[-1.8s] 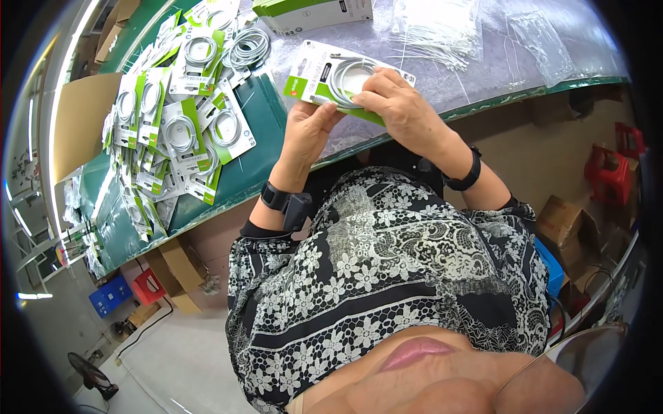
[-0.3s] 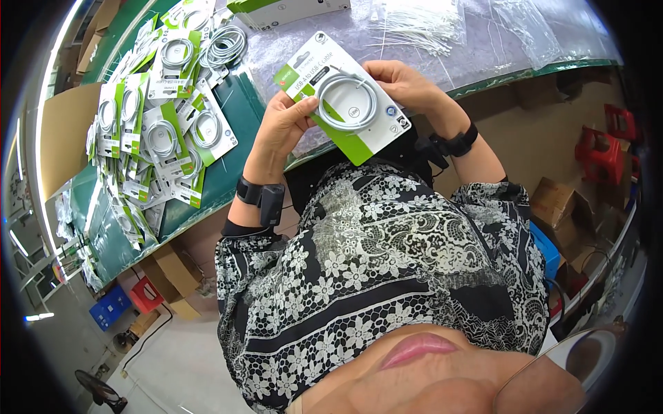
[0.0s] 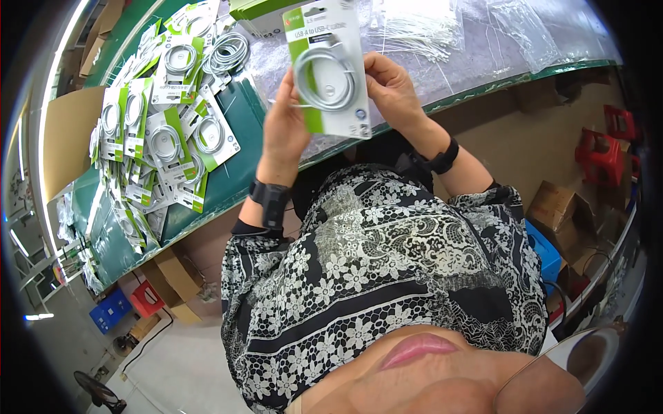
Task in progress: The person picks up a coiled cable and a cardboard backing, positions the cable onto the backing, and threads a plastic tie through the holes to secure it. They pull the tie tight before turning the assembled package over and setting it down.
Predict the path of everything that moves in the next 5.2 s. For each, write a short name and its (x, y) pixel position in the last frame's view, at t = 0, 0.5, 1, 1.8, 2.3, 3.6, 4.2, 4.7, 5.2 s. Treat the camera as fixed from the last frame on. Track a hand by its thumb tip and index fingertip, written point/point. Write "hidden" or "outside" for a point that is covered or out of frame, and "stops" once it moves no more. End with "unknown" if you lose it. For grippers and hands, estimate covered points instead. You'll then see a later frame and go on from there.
green and white cardboard backing: (327, 70) (331, 62) (334, 62) (348, 66) (346, 69) (352, 74) (346, 73) (345, 69) (341, 58)
left hand: (283, 84)/(315, 69) (279, 96)/(272, 76) (313, 87)/(310, 77) (323, 96)/(319, 82) (328, 98)/(328, 84) (325, 101)/(319, 89) (326, 101)/(319, 94) (324, 99)/(321, 96) (331, 95)/(329, 87)
right hand: (353, 79)/(345, 75) (337, 78)/(338, 73) (328, 85)/(325, 80) (341, 93)/(334, 81) (340, 99)/(332, 91) (342, 97)/(332, 96) (341, 101)/(333, 105) (333, 95)/(332, 102) (351, 79)/(338, 79)

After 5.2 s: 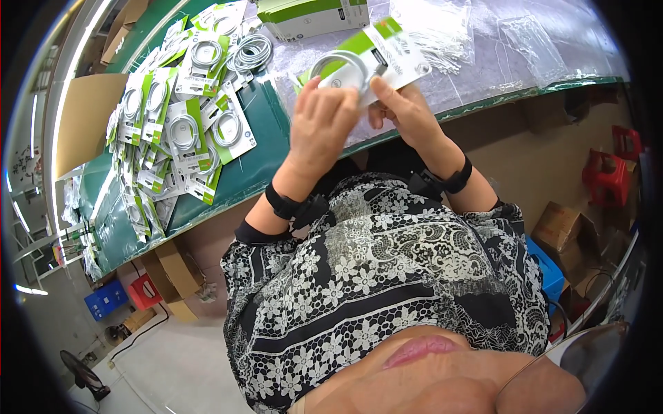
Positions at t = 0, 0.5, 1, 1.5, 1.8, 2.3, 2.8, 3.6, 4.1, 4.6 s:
green and white cardboard backing: (365, 66) (356, 88) (347, 77) (355, 102) (358, 112) (368, 113) (355, 149) (371, 197) (354, 103) (364, 111)
coiled white cable: (340, 75) (356, 101) (358, 82) (361, 105) (364, 116) (373, 116) (367, 139) (376, 181) (365, 103) (375, 115)
left hand: (353, 101)/(352, 93) (327, 123)/(328, 100) (340, 106)/(337, 92) (349, 129)/(341, 125) (351, 147)/(342, 142) (346, 127)/(341, 118) (360, 146)/(373, 140) (350, 176)/(360, 175) (367, 154)/(373, 140) (356, 130)/(372, 128)
right hand: (373, 87)/(361, 87) (384, 71)/(366, 74) (355, 110)/(353, 89) (362, 129)/(355, 117) (372, 139)/(361, 129) (377, 143)/(369, 131) (381, 157)/(380, 150) (400, 183)/(399, 182) (382, 124)/(381, 113) (381, 147)/(373, 138)

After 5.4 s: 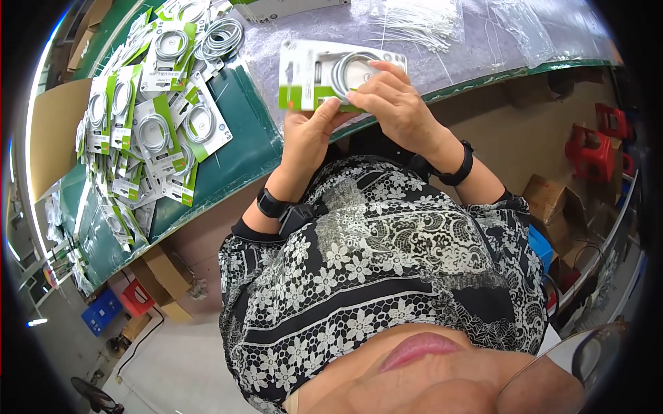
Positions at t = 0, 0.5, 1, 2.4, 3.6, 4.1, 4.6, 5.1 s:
green and white cardboard backing: (342, 78) (338, 83) (331, 82) (334, 84) (300, 66) (306, 61) (315, 66) (334, 70)
coiled white cable: (357, 79) (356, 82) (349, 75) (352, 82) (324, 78) (315, 80) (318, 89) (331, 86)
left hand: (334, 102)/(338, 85) (339, 100)/(335, 77) (330, 96)/(329, 79) (328, 98)/(324, 79) (311, 92)/(323, 85) (295, 92)/(304, 90) (299, 93)/(313, 97) (304, 90)/(312, 84)
right hand: (363, 108)/(356, 98) (369, 101)/(362, 73) (369, 97)/(363, 85) (367, 74)/(369, 57) (344, 71)/(342, 59) (338, 108)/(334, 95) (344, 117)/(343, 111) (361, 111)/(358, 104)

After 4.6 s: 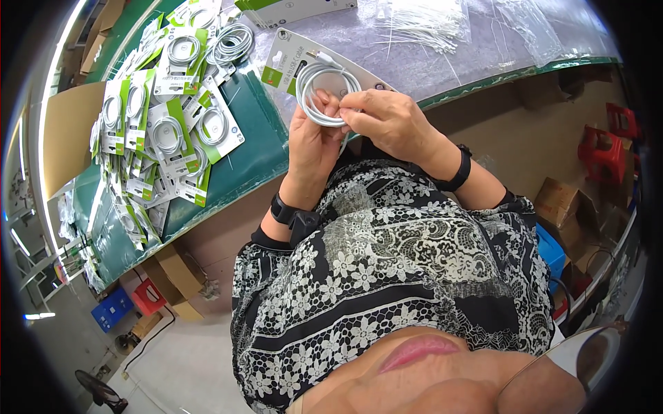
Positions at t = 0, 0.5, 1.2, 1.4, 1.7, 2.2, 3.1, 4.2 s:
green and white cardboard backing: (323, 70) (343, 74) (340, 90) (342, 95) (350, 86) (343, 84) (356, 78) (347, 92)
coiled white cable: (327, 93) (340, 90) (339, 108) (347, 116) (353, 106) (350, 113) (354, 103) (350, 113)
left hand: (309, 97)/(322, 101) (314, 94)/(322, 88) (323, 111)/(336, 116) (329, 117)/(339, 127) (329, 109)/(338, 112) (326, 120)/(337, 123) (334, 120)/(332, 114) (316, 126)/(328, 130)
right hand: (353, 122)/(352, 115) (371, 115)/(367, 108) (368, 135)/(369, 129) (375, 141)/(376, 136) (380, 133)/(383, 127) (379, 135)/(383, 131) (382, 131)/(381, 125) (380, 135)/(378, 129)

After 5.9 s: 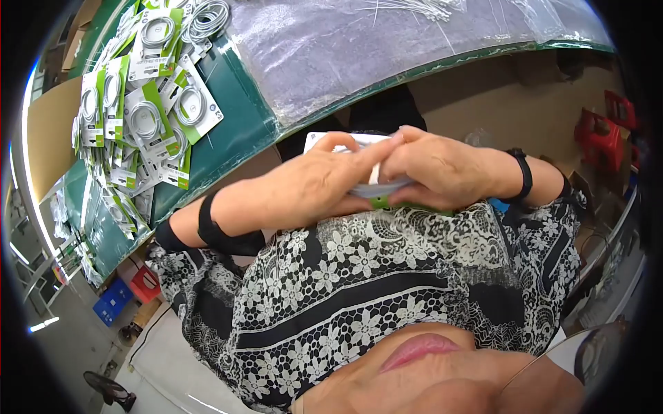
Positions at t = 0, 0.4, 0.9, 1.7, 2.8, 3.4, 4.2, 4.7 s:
green and white cardboard backing: (371, 168) (356, 67) (322, 44) (337, 49) (337, 64) (338, 63) (350, 72) (371, 92)
coiled white cable: (375, 174) (356, 56) (340, 45) (354, 51) (352, 58) (349, 59) (363, 73) (387, 97)
left hand: (365, 209)/(402, 139) (286, 71)/(275, 31) (322, 70)/(331, 53) (335, 76)/(339, 59) (345, 85)/(349, 63) (336, 85)/(344, 67) (339, 88)/(342, 70) (350, 96)/(357, 84)
right hand: (398, 201)/(388, 183) (377, 75)/(378, 63) (370, 74)/(363, 69) (367, 76)/(369, 69) (366, 86)/(372, 43) (380, 86)/(366, 73) (369, 80)/(355, 68) (375, 74)/(354, 71)

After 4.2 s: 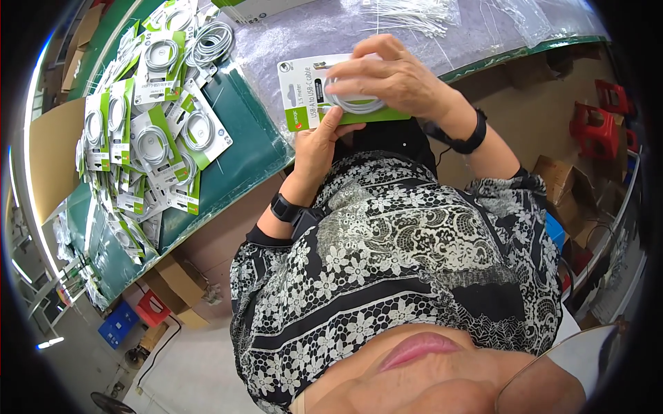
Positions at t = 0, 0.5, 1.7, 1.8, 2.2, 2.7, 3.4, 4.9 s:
green and white cardboard backing: (344, 91) (365, 108) (293, 95) (299, 94) (315, 55) (296, 30) (323, 38) (356, 86)
coiled white cable: (355, 91) (380, 112) (295, 91) (303, 91) (306, 57) (283, 41) (312, 40) hidden
white plastic tie: hidden hidden (385, 29) (386, 29) (383, 23) (323, 66) (280, 35) hidden
left hand: (334, 107)/(336, 89) (345, 114)/(351, 101) (276, 116)/(271, 99) (279, 117)/(275, 100) (281, 86)/(292, 74) (278, 75)/(290, 73) (290, 76)/(313, 63) (331, 104)/(317, 83)
right hand: (362, 97)/(348, 87) (367, 91)/(347, 90) (408, 43)/(408, 37) (402, 31)/(402, 26) (391, 33)/(391, 29) (348, 65)/(350, 63) (342, 63)/(339, 60) (355, 90)/(358, 88)

